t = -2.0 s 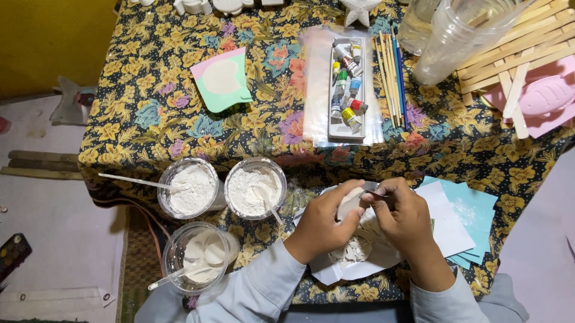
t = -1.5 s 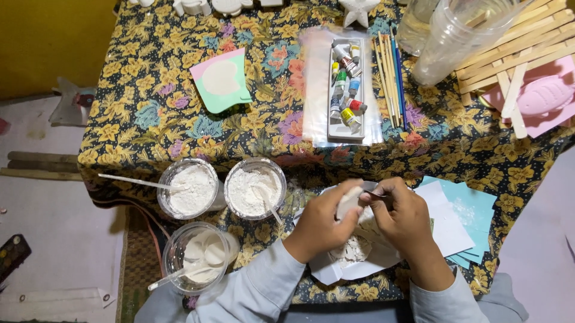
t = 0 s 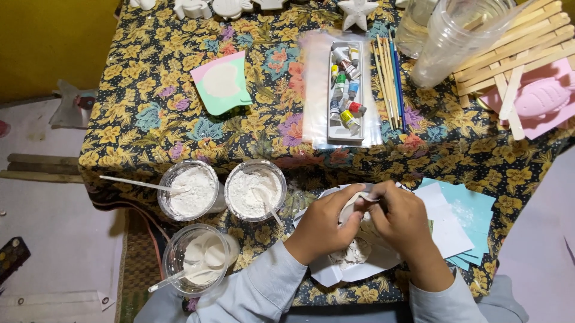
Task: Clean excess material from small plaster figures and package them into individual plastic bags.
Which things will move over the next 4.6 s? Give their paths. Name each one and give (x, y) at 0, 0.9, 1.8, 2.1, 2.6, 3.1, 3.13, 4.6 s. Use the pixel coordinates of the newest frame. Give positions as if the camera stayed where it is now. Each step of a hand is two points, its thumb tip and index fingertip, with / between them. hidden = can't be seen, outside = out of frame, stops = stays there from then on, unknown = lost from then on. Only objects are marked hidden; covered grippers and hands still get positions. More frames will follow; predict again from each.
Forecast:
white plaster fish figure: (351, 205) (353, 205) (352, 205) (351, 204) (352, 202) (339, 194) (339, 193) (326, 187)
small green sandpaper piece: (370, 193) (369, 192) (370, 192) (369, 193) (374, 188) (423, 205) (425, 208) (423, 213)
wooden craft stick: hidden hidden hidden hidden hidden (367, 241) (367, 241) (387, 210)
left hand: (359, 214)/(366, 186) (355, 214)/(363, 187) (357, 216)/(363, 187) (354, 213)/(361, 186) (355, 211)/(360, 183) (348, 199)/(348, 174) (348, 198)/(347, 172) (331, 183)/(326, 161)
right hand: (369, 200)/(373, 199) (375, 201)/(371, 199) (373, 200)/(373, 198) (370, 201)/(371, 198) (377, 192)/(379, 192) (430, 196)/(420, 203) (437, 195)/(428, 202) (405, 226)/(392, 215)

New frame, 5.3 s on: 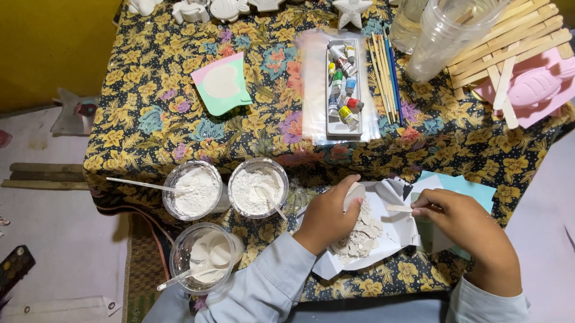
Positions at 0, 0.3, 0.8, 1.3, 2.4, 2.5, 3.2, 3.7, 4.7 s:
white plaster fish figure: (354, 195) (351, 193) (350, 193) (350, 191) (341, 190) (343, 195) (344, 210) (348, 209) (345, 191)
wooden craft stick: (402, 209) (409, 206) (419, 204) (398, 208) (381, 183) (384, 183) (384, 197) (386, 198) (374, 185)
left hand: (358, 201)/(357, 177) (355, 198)/(354, 176) (355, 198)/(354, 175) (355, 197)/(353, 173) (352, 191)/(356, 171) (349, 188)/(357, 175) (345, 194)/(362, 192) (349, 191)/(364, 190) (330, 175)/(360, 171)
right hand: (417, 211)/(415, 216) (426, 206)/(424, 213) (436, 205)/(431, 210) (412, 209)/(406, 208) (396, 204)/(390, 183) (393, 205)/(392, 181) (365, 237)/(354, 223) (384, 223)/(388, 209) (390, 203)/(389, 184)

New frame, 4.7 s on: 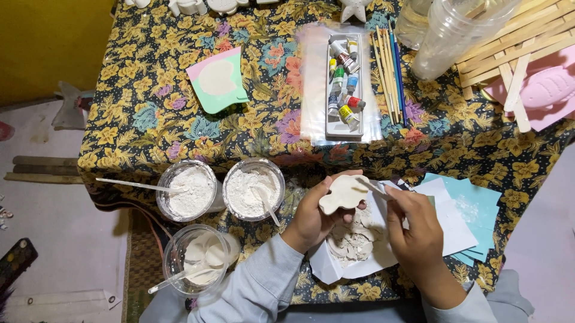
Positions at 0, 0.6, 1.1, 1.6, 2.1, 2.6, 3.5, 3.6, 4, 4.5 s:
white plaster fish figure: (344, 194) (343, 193) (341, 194) (340, 193) (338, 193) (333, 190) (336, 196) (335, 195) (336, 197) (340, 199)
wooden craft stick: (375, 188) (362, 195) (349, 204) (339, 208) (335, 219) (333, 220) (366, 192) (350, 203) (366, 192) (362, 196)
left hand: (329, 177)/(361, 173) (328, 179)/(352, 170) (322, 181)/(348, 168) (321, 180)/(347, 169) (321, 182)/(345, 170) (315, 180)/(338, 165) (320, 185)/(344, 172) (319, 183)/(344, 171) (321, 185)/(346, 172) (325, 187)/(349, 176)
right hand: (390, 207)/(390, 188) (382, 212)/(381, 196) (368, 222)/(367, 209) (362, 227)/(355, 212) (354, 236)/(348, 219) (352, 237)/(346, 220) (380, 210)/(380, 195) (364, 224)/(364, 206) (382, 210)/(378, 196) (375, 213)/(374, 199)

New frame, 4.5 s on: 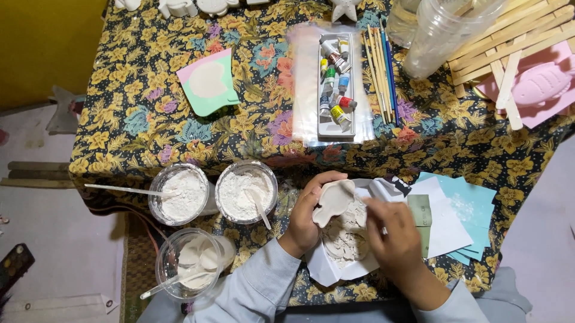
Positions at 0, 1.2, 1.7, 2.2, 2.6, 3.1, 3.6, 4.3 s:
wooden craft stick: (357, 197) (353, 198) (349, 202) (343, 208) (348, 199) (356, 198) stops
right hand: (370, 214)/(368, 201) (364, 218)/(366, 207) (362, 224)/(361, 213) (355, 230)/(357, 218) (364, 220)/(363, 206) (368, 218)/(369, 207) stops

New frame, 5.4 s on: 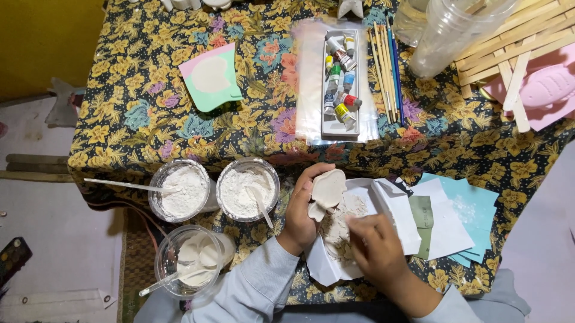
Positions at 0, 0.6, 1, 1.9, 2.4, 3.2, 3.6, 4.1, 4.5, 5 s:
white plaster fish figure: (327, 192) (325, 192) (327, 190) (354, 214) (365, 210) (362, 219) (363, 222) (361, 225) (365, 227) (359, 219)
wooden craft stick: (334, 212) (338, 209) (329, 222) (402, 210) (434, 219) (411, 222) (415, 221) (401, 227) (424, 220) (431, 223)
left hand: (309, 184)/(331, 168) (307, 184)/(326, 167) (304, 181)/(327, 165) (342, 204)/(364, 189) (358, 221)/(363, 183) (367, 236)/(364, 207) (362, 232)/(364, 213) (362, 231)/(366, 214) (364, 235)/(363, 219) (361, 232)/(355, 203)
right hand: (351, 234)/(349, 219) (352, 232)/(351, 222) (346, 241)/(343, 226) (376, 217)/(374, 188) (402, 199)/(386, 199) (377, 219)/(369, 216) (382, 218)/(376, 224) (370, 230)/(368, 227) (389, 211)/(384, 220) (398, 208)/(390, 200)

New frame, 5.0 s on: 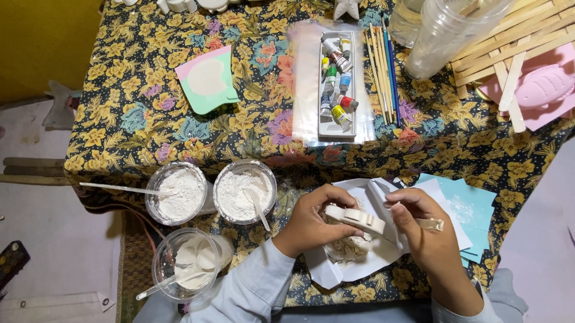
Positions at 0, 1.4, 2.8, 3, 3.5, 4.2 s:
white plaster fish figure: (356, 219) (350, 213) (356, 215) (361, 219) (360, 230) (356, 228)
wooden craft stick: (428, 223) (393, 228) (414, 222) (399, 226) (394, 226) (413, 242)
left hand: (358, 232)/(352, 204) (352, 223)/(362, 198) (357, 232)/(360, 199) (359, 236)/(366, 201) (356, 245)/(371, 214) (352, 229)/(371, 191)
right hand: (395, 208)/(387, 200) (360, 231)/(361, 229) (378, 210)/(365, 210) (365, 229)/(363, 212) (383, 231)/(377, 216) (385, 227)/(386, 194)

